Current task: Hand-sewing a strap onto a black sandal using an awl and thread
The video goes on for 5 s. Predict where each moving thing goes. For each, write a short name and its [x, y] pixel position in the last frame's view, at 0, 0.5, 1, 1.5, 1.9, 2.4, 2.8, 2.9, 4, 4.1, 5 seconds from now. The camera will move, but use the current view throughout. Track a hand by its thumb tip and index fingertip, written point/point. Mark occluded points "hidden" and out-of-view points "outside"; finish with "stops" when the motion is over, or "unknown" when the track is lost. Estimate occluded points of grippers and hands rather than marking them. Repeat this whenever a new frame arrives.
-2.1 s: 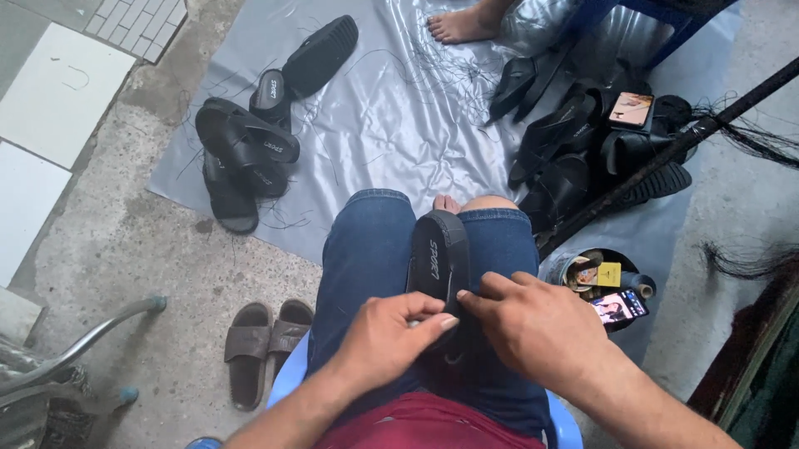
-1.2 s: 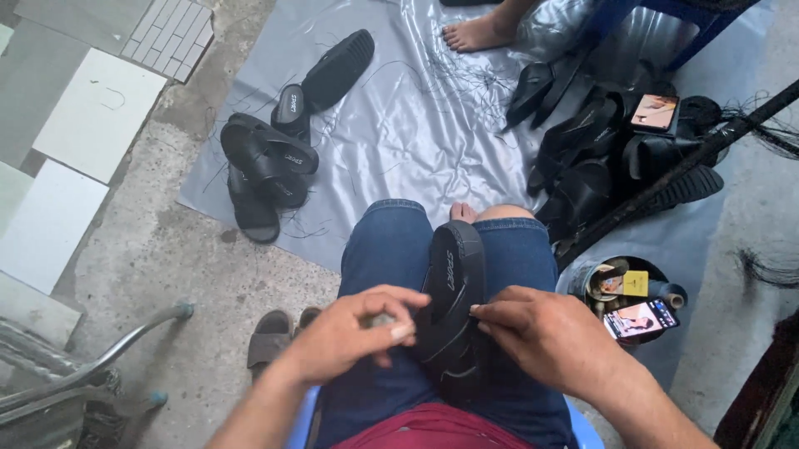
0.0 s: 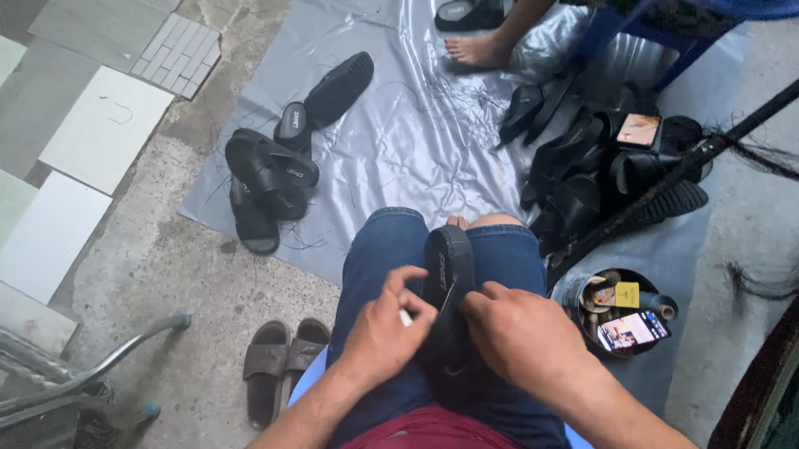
thin black thread: hidden hidden hidden hidden [481, 311] [486, 318] [408, 291] hidden hidden hidden hidden
left hand: [427, 314]/[425, 275] [428, 321]/[449, 299] [469, 323]/[472, 285] [460, 321]/[460, 315] [460, 339]/[462, 333] [424, 317]/[439, 291] [349, 246]/[367, 253] [419, 302]/[442, 276] [451, 336]/[451, 297] [449, 328]/[445, 308] [452, 326]/[443, 322]
right hand: [471, 319]/[478, 320] [476, 330]/[465, 308] [533, 322]/[495, 283] [483, 319]/[497, 329] [500, 325]/[509, 328] [506, 325]/[498, 300] [480, 311]/[476, 308] [482, 314]/[477, 312] [505, 328]/[478, 312] [502, 323]/[476, 309] [504, 322]/[473, 304]

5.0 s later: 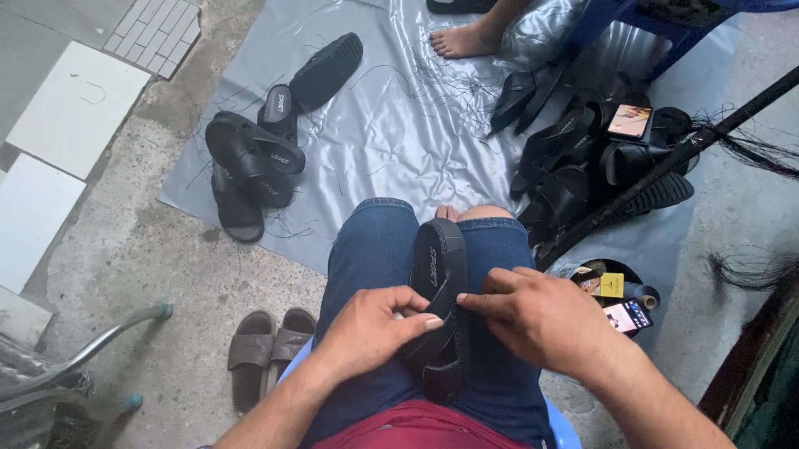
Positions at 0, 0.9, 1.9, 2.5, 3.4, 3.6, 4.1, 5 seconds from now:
sewing awl with wooden handle: hidden hidden hidden hidden hidden [536, 336] [471, 323] [516, 311]
left hand: [438, 321]/[429, 317] [446, 345]/[448, 331] [421, 338]/[427, 330] [415, 304]/[423, 295] [465, 323]/[467, 282] [466, 315]/[468, 310] [449, 338]/[451, 333] [410, 311]/[415, 314]
right hand: [490, 317]/[459, 299] [497, 319]/[460, 306] [475, 319]/[456, 306] [469, 319]/[455, 305] [536, 333]/[491, 298] [508, 349]/[488, 287] [469, 328]/[472, 311] [485, 307]/[484, 301]

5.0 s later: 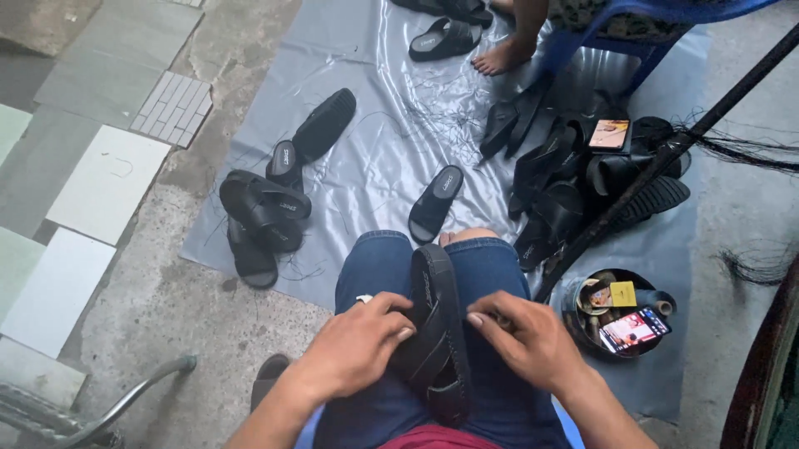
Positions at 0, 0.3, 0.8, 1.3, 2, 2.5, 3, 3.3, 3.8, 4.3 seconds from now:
sewing awl with wooden handle: [504, 322] [503, 317] [500, 315] [465, 320] hidden hidden hidden hidden hidden hidden
left hand: [405, 331]/[412, 334] [370, 306]/[395, 300] [410, 325]/[430, 301] [413, 334]/[416, 289] [431, 335]/[424, 336] [434, 337]/[426, 339] [445, 344]/[442, 340] [387, 344]/[393, 339] [412, 320]/[416, 307] [414, 324]/[448, 301]
right hand: [474, 320]/[474, 316] [473, 309]/[469, 304] [469, 310]/[467, 306] [491, 332]/[460, 318] [480, 324]/[447, 317] [478, 334]/[449, 316] [454, 336]/[467, 333] [455, 334]/[448, 324] [457, 336]/[446, 320] [527, 322]/[486, 291]

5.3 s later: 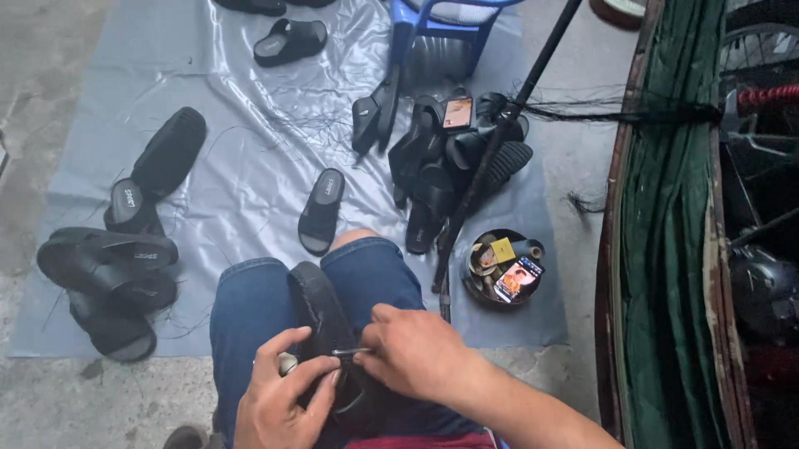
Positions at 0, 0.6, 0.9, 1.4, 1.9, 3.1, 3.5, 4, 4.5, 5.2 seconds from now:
black cross-strap sandal: [330, 343] [330, 341] [334, 343] [327, 349] [325, 351] [317, 363] [315, 358] [315, 350] [308, 358] [314, 353]
sewing awl with wooden handle: [355, 352] [367, 369] [365, 363] [361, 353] [355, 349] hidden [368, 331] [372, 332] [372, 326] hidden
thin black thread: hidden hidden hidden hidden hidden hidden [228, 355] [221, 367] [215, 375] [338, 348]
left hand: [331, 375]/[335, 368] [326, 366]/[329, 361] [330, 374]/[333, 367] [341, 381]/[339, 375] [341, 382]/[339, 375] [282, 376]/[293, 335] [120, 362]/[156, 371] [285, 365]/[315, 330] [182, 367]/[176, 350] [310, 367]/[312, 353]
right hand: [357, 357]/[376, 353] [345, 385]/[350, 374] [353, 360]/[374, 359] [364, 358]/[369, 349] [357, 348]/[354, 328] [398, 320]/[378, 300] [339, 337]/[337, 333] [340, 337]/[335, 333] [384, 346]/[363, 326] [360, 329]/[326, 335]

